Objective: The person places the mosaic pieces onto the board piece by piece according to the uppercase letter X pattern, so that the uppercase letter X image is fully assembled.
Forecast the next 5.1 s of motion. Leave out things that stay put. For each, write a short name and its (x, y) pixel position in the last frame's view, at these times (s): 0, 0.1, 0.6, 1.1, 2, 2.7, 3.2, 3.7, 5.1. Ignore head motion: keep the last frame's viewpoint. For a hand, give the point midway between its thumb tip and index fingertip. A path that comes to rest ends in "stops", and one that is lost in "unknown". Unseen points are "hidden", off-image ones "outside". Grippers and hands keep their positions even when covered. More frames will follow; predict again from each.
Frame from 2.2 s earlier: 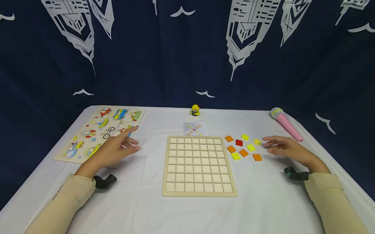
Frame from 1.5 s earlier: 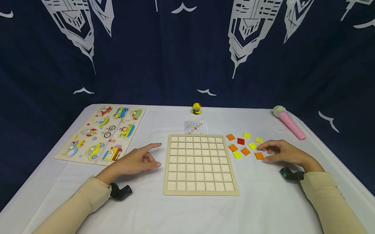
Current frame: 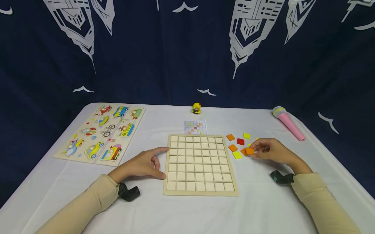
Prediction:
orange square mosaic tile: (250, 151) (248, 151) (241, 148) (232, 143) (216, 138) (202, 139) (195, 141) (187, 143) (181, 144)
right hand: (256, 153) (254, 153) (247, 149) (238, 143) (221, 139) (208, 141) (200, 143) (192, 144) (196, 144)

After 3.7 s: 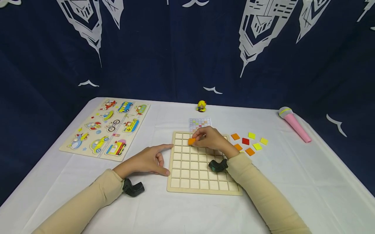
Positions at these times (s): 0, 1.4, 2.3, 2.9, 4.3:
right hand: (197, 142) (201, 143) (234, 142) (247, 152) (248, 156)

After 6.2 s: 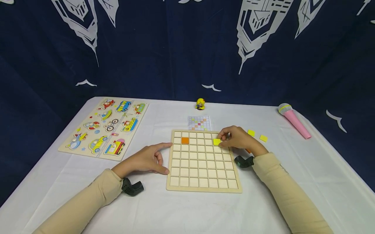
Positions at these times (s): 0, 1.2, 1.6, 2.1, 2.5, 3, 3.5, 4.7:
orange square mosaic tile: (250, 149) (250, 149) (250, 149) (250, 149) (249, 149) (247, 150) (239, 148) (212, 145)
right hand: (222, 143) (242, 142) (250, 144) (255, 148) (255, 149) (253, 151) (246, 150) (218, 146)

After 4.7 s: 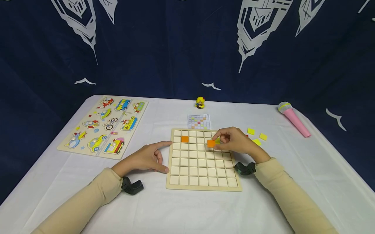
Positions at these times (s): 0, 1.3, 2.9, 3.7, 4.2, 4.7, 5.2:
orange square mosaic tile: (212, 144) (192, 146) stops
yellow square mosaic tile: (257, 142) (257, 142) (257, 142) (257, 142) (257, 142) (256, 142) (249, 140)
right hand: (218, 145) (200, 148) (248, 127) (266, 138) (263, 142) (262, 143) (255, 141)

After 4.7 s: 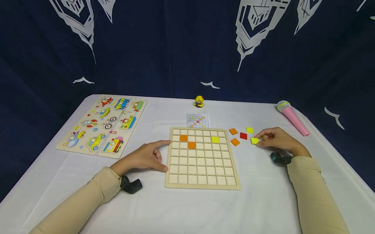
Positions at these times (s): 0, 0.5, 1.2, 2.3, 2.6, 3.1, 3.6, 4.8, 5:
yellow square mosaic tile: (254, 140) (248, 138) (235, 136) (219, 142) (216, 143) (210, 145) stops
right hand: (261, 142) (254, 140) (242, 138) (225, 143) (222, 145) (216, 146) (214, 147) (240, 132) (245, 130)

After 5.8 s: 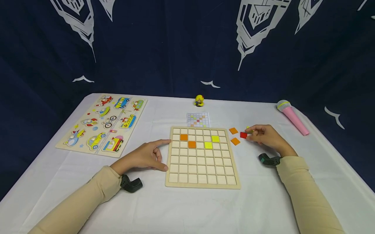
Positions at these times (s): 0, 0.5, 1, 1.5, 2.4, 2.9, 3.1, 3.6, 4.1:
red square mosaic tile: (244, 135) (243, 135) (239, 135) (230, 137) (216, 144) (212, 147) (210, 148) (203, 152) (200, 152)
right hand: (251, 135) (250, 137) (246, 137) (236, 139) (224, 146) (219, 148) (217, 150) (210, 153) (208, 154)

